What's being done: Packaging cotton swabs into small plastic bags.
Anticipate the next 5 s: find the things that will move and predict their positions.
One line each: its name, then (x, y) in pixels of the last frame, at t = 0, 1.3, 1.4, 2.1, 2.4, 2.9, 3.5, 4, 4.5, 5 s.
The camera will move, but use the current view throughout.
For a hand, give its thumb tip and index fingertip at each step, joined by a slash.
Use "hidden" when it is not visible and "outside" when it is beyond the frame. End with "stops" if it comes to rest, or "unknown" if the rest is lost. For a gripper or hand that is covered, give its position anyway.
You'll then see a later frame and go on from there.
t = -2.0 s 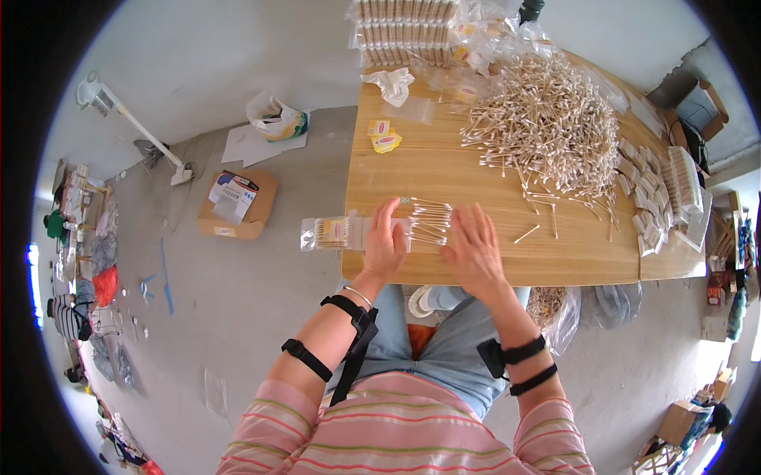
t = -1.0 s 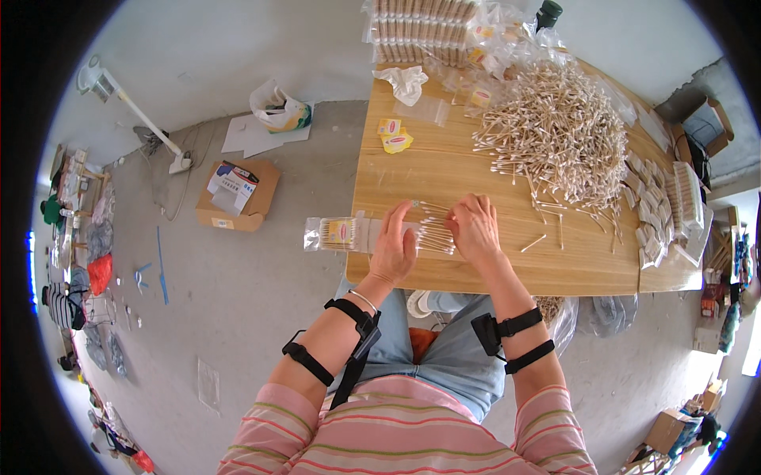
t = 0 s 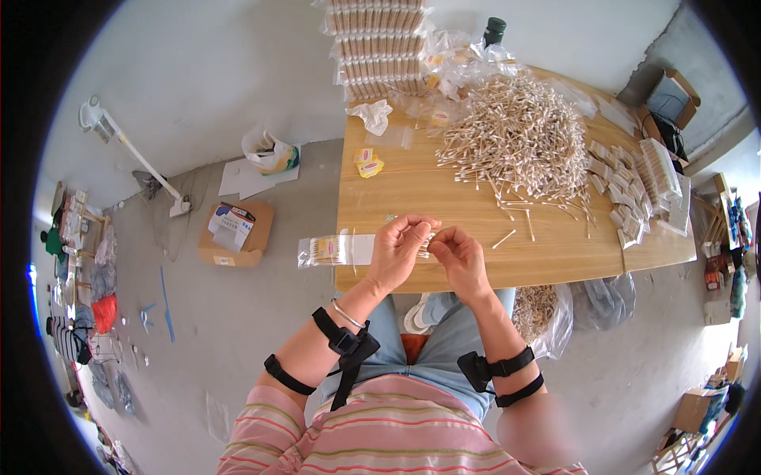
bunch of wooden cotton swabs: (424, 243) (416, 238) (416, 238) (407, 242) (410, 242) (407, 242) (406, 240) (406, 240) (401, 241) (399, 241)
left hand: (429, 227)/(433, 222) (374, 223)/(373, 209) (370, 226)/(370, 211) (369, 222)/(377, 207) (384, 227)/(385, 210) (368, 229)/(377, 211) (364, 224)/(372, 207) (367, 231)/(376, 212) stops
right hand: (431, 244)/(432, 243) (461, 238)/(469, 221) (446, 224)/(456, 208) (416, 229)/(411, 214) (441, 215)/(433, 203) (428, 221)/(430, 204) (418, 255)/(431, 220) (442, 221)/(445, 203) (414, 228)/(408, 217) (419, 224)/(417, 213)

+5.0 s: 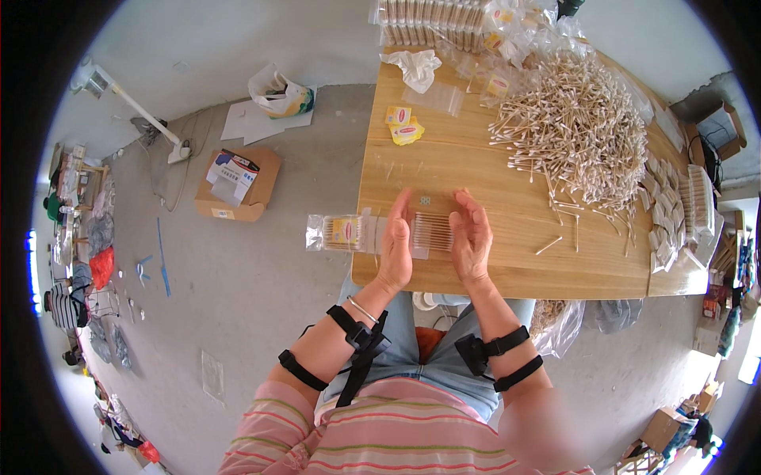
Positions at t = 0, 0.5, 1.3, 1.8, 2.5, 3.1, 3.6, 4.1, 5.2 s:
left hand: (397, 221)/(408, 190) (389, 220)/(398, 189) (419, 209)/(430, 195) (488, 283)/(487, 281) (392, 203)/(395, 180) (398, 217)/(409, 191) (389, 217)/(404, 189) (391, 216)/(401, 189) (397, 216)/(402, 188)
right hand: (458, 212)/(457, 199) (445, 232)/(446, 227) (459, 234)/(460, 230) (483, 296)/(484, 294) (488, 232)/(489, 215) (461, 216)/(459, 198) (425, 263)/(457, 219) (453, 255)/(486, 226) (453, 213)/(450, 202)

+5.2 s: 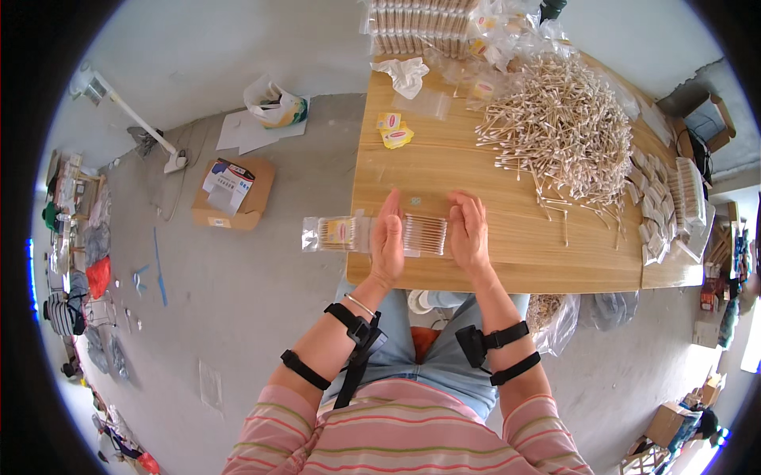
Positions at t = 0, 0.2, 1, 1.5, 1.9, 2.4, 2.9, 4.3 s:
left hand: (391, 215)/(395, 190) (394, 215)/(403, 190) (392, 214)/(400, 192) (388, 213)/(398, 191) (424, 284)/(419, 247) (427, 285)/(417, 246) (435, 288)/(416, 238) (444, 277)/(416, 230)
right hand: (445, 212)/(441, 202) (450, 210)/(444, 194) (425, 253)/(452, 212) (401, 265)/(435, 215) (408, 260)/(437, 211) stops

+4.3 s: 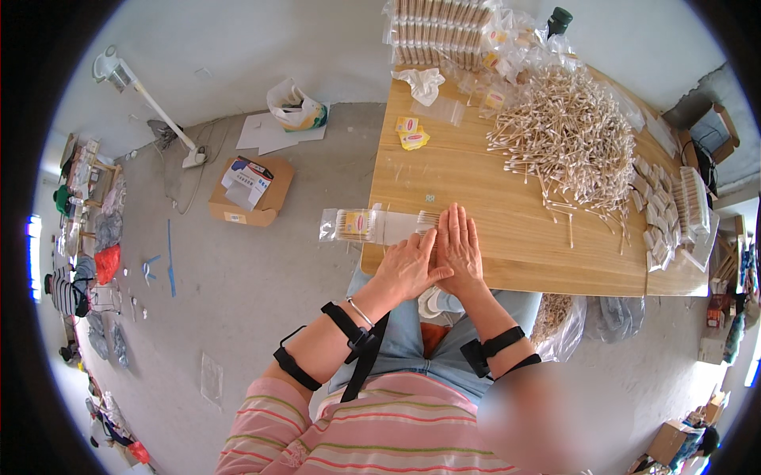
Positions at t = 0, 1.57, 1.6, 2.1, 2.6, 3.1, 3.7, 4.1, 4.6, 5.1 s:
bunch of wooden cotton swabs: (430, 223) (430, 230) (430, 230) (427, 233) (411, 233) (400, 231) (396, 231) (389, 232) (379, 229) (385, 228)
left hand: (453, 272)/(428, 227) (428, 241)/(428, 213) (428, 241)/(429, 214) (412, 219)/(412, 198) unknown

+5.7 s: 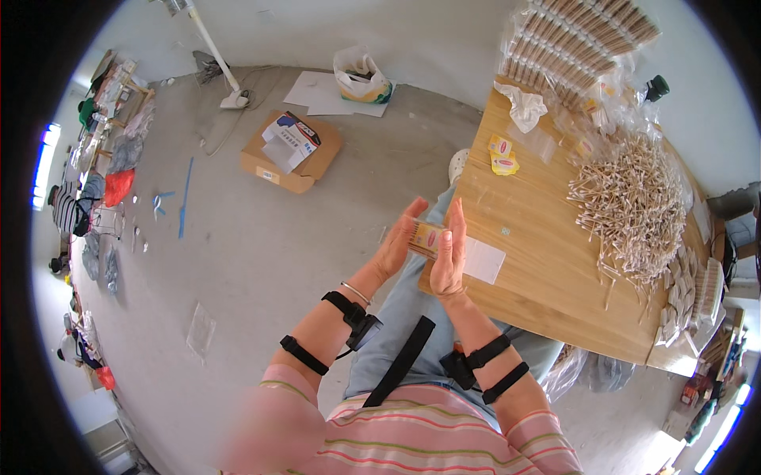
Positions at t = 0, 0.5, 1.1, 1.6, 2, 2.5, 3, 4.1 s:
left hand: (406, 216)/(419, 199) (413, 241)/(414, 251) (424, 226)/(426, 225) (417, 241)/(420, 241) (428, 230)/(428, 229) (423, 232)/(424, 233) (421, 240)/(422, 244) (422, 217)/(426, 225)
right hand: (440, 232)/(453, 204) (443, 230)/(452, 203) (433, 228)/(430, 213) (430, 228)/(426, 214) (432, 228)/(427, 216) (433, 225)/(429, 212) (432, 225)/(433, 211) (437, 226)/(440, 206)

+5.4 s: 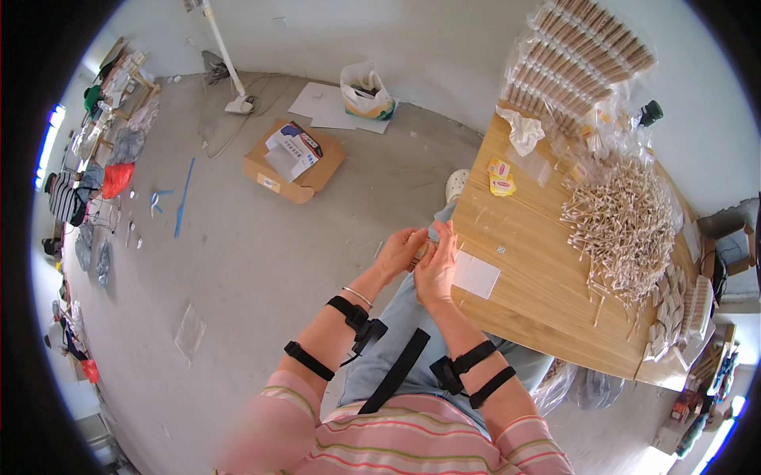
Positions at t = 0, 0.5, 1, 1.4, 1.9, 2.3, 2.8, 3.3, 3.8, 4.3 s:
small clear plastic bag with yellow label: (423, 248) (387, 237) (442, 265) (506, 303) (505, 345) (506, 326) (505, 331) (510, 325) (509, 336) (512, 342)
left hand: (424, 228)/(428, 243) (382, 215)/(380, 226) (435, 247)/(435, 258) (500, 286)/(498, 280) (519, 356)/(527, 337) (515, 355)/(523, 338) (518, 353)/(524, 337) (519, 346)/(524, 329) (518, 361)/(529, 341) (521, 368)/(530, 350)
right hand: (432, 245)/(437, 223) (407, 239)/(433, 211) (489, 234)/(445, 224) (548, 267)/(533, 273) (519, 329)/(502, 297) (540, 336)/(541, 325) (522, 337)/(529, 337) (525, 335)/(536, 334) (530, 352)/(533, 344) (536, 352)/(539, 350)

